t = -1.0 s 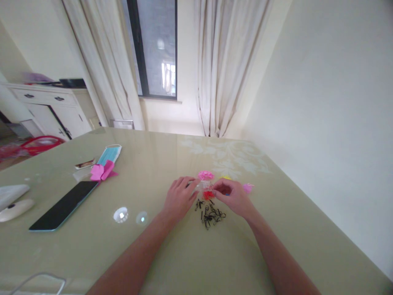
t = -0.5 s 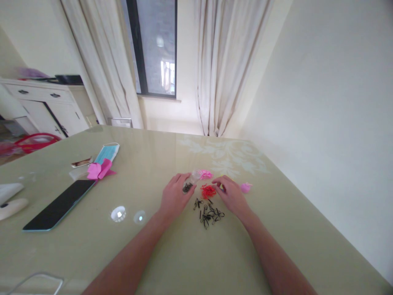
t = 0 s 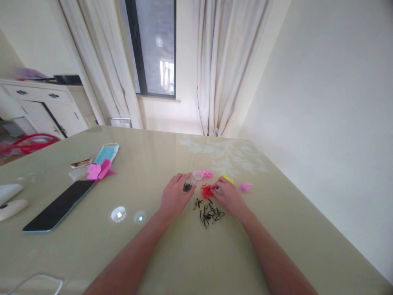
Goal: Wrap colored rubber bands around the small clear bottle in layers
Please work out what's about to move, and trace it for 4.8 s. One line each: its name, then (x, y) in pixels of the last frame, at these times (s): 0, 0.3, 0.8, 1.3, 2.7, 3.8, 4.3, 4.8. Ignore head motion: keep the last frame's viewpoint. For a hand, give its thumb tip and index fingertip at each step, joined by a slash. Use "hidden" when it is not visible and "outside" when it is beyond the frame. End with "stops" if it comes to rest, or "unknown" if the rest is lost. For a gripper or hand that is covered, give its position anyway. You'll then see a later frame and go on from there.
small clear bottle: (192, 182) (193, 183) (189, 180) (188, 179) (188, 181) (196, 186) (201, 192) (199, 190)
bunch of black rubber bands: (209, 213) (209, 213) (209, 213) (207, 213) (208, 213) (218, 183) (215, 180) (213, 182)
left hand: (193, 184)/(192, 175) (192, 186)/(193, 176) (191, 183)/(190, 174) (189, 182)/(188, 173) (189, 183)/(189, 174) (196, 189)/(197, 179) (205, 195)/(205, 186) (200, 193)/(201, 183)
right hand: (212, 189)/(211, 190) (215, 183)/(214, 184) (204, 193)/(201, 187) (199, 215)/(199, 212) (206, 225)/(199, 209) (217, 186)/(217, 183) (215, 181)/(215, 179) (212, 185)/(211, 183)

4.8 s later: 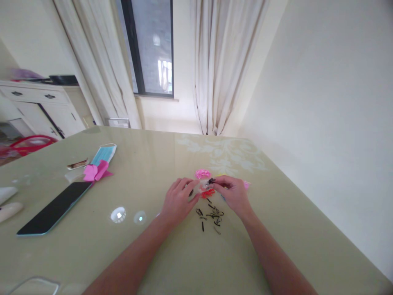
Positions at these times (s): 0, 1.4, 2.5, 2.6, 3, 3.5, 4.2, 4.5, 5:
small clear bottle: (197, 189) (196, 188) (192, 182) (192, 182) (192, 183) (192, 182) (192, 183) (190, 182) (195, 186)
bunch of black rubber bands: (211, 181) (205, 188) (208, 216) (208, 216) (206, 216) (204, 216) (199, 219) (201, 207) (208, 190)
left hand: (199, 192)/(199, 182) (197, 192)/(200, 183) (195, 186)/(192, 176) (195, 186)/(192, 176) (195, 186)/(193, 176) (195, 186)/(193, 176) (195, 186)/(193, 176) (190, 185)/(191, 175) (192, 190)/(197, 182)
right hand: (210, 185)/(210, 183) (210, 185)/(208, 187) (213, 224)/(211, 204) (213, 226)/(211, 206) (217, 224)/(210, 211) (212, 222)/(207, 209) (202, 223)/(199, 220) (207, 209)/(204, 212) (211, 191)/(208, 191)

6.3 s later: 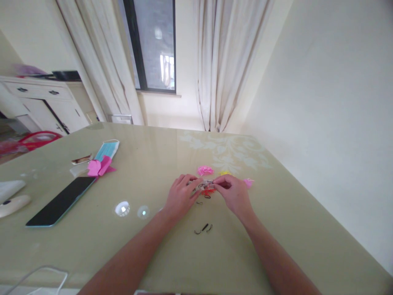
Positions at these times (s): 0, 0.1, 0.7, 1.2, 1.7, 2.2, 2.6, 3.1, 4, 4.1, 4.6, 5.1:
small clear bottle: (198, 186) (198, 186) (198, 183) (189, 176) (189, 177) (190, 175) (189, 174) (197, 183) (192, 175) (194, 177) (194, 177) (197, 182)
bunch of black rubber bands: (204, 185) (204, 186) (196, 185) (186, 180) (186, 180) (186, 179) (184, 179) (187, 180) stops
left hand: (200, 189)/(203, 181) (199, 189)/(203, 181) (199, 186)/(200, 177) (194, 179)/(191, 171) (193, 179)/(191, 171) (193, 179)/(191, 170) (191, 178)/(190, 169) (196, 187)/(200, 179) (191, 179)/(192, 170) (191, 180)/(193, 171) (192, 181)/(194, 172) (196, 185)/(199, 176)
right hand: (212, 183)/(212, 184) (211, 183)/(211, 186) (215, 179)/(218, 175) (208, 199)/(206, 200) (201, 205)/(201, 207) (208, 232)/(206, 228) (210, 220)/(208, 222) (211, 182)/(210, 185) (204, 227)/(202, 226) (206, 208)/(204, 209) (207, 219)/(203, 220) (212, 182)/(209, 180)

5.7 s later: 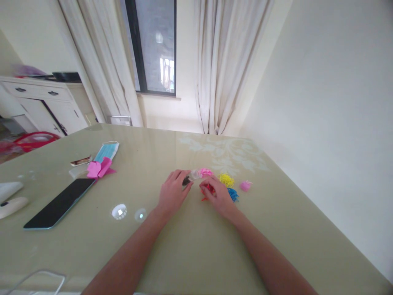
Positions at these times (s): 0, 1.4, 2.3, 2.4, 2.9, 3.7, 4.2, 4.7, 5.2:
small clear bottle: (190, 178) (228, 173) (223, 182) (220, 183) (214, 185) stops
bunch of black rubber bands: (186, 181) (224, 179) (223, 191) (223, 193) (221, 189) (222, 189) (218, 192) stops
bunch of red rubber bands: (208, 189) (212, 191) (206, 184) (202, 178) (202, 181) stops
left hand: (190, 182)/(191, 173) (210, 197)/(211, 186) (201, 181)/(200, 181) (199, 177)/(198, 176) (201, 179)/(205, 180) (202, 181)/(209, 180) (202, 178)/(200, 179) (203, 179)/(206, 179) (201, 177)/(201, 177)
right hand: (204, 186)/(201, 188) (225, 171)/(226, 165) (217, 176)/(218, 171) (213, 179)/(216, 173) (205, 188)/(207, 176) (205, 186)/(208, 176) (202, 190)/(204, 180) (204, 187)/(207, 179) (203, 187)/(206, 180)

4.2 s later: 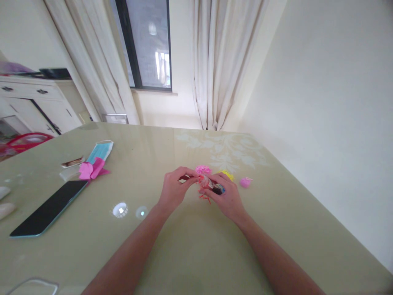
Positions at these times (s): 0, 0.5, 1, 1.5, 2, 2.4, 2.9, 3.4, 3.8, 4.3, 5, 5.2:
small clear bottle: (212, 184) (212, 182) (212, 182) (212, 183) (212, 184) (217, 179) (225, 173) (222, 176) (215, 183) stops
bunch of black rubber bands: (217, 190) (218, 189) (218, 189) (219, 188) (217, 189) (217, 188) (223, 181) (222, 185) stops
bunch of red rubber bands: (200, 179) (202, 181) (201, 181) (203, 182) (203, 181) (206, 187) (207, 188) (206, 185) (199, 179) (202, 181) stops
left hand: (200, 176)/(198, 177) (200, 178)/(205, 178) (199, 176)/(199, 175) (199, 177)/(204, 177) (203, 180)/(200, 177) (199, 181)/(207, 172) (208, 193)/(211, 185) (199, 180)/(201, 181) (199, 174)/(198, 173) (200, 180)/(206, 181) (201, 179)/(206, 178) (200, 179)/(204, 179)
right hand: (200, 189)/(203, 178) (202, 185)/(205, 176) (202, 186)/(205, 178) (202, 186)/(204, 176) (201, 189)/(203, 175) (212, 179)/(214, 170) (224, 168)/(224, 164) (218, 172)/(219, 166) (204, 184)/(206, 174) stops

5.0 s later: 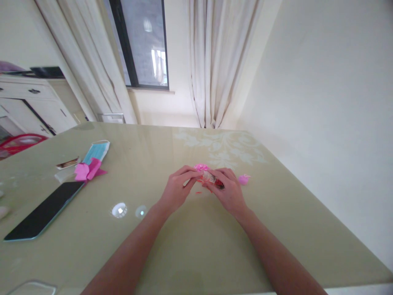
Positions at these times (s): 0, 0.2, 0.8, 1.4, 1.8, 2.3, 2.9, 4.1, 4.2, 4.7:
small clear bottle: (213, 180) (212, 181) (211, 180) (210, 180) (223, 172) (219, 174) (215, 177) (213, 179) (212, 178) (217, 175)
bunch of black rubber bands: (219, 184) (219, 185) (218, 185) (212, 190) (220, 181) (218, 184) (221, 182) (219, 184) stops
bunch of red rubber bands: (201, 180) (202, 180) (201, 178) (203, 180) (207, 184) (206, 184) (195, 173) (202, 181) (203, 180) (216, 181)
left hand: (199, 177)/(204, 176) (198, 177)/(202, 177) (199, 178)/(203, 174) (195, 173)/(199, 169) (206, 188)/(208, 179) (203, 183)/(204, 185) (194, 172)/(196, 173) (197, 181)/(207, 175) (195, 180)/(207, 173) (195, 184)/(199, 180)
right hand: (204, 182)/(205, 171) (203, 183)/(204, 172) (202, 183)/(205, 173) (205, 181)/(206, 172) (221, 166)/(222, 162) (215, 171)/(217, 165) (207, 179)/(208, 169) (204, 181)/(205, 172) (204, 180)/(206, 172) (214, 171)/(215, 166)

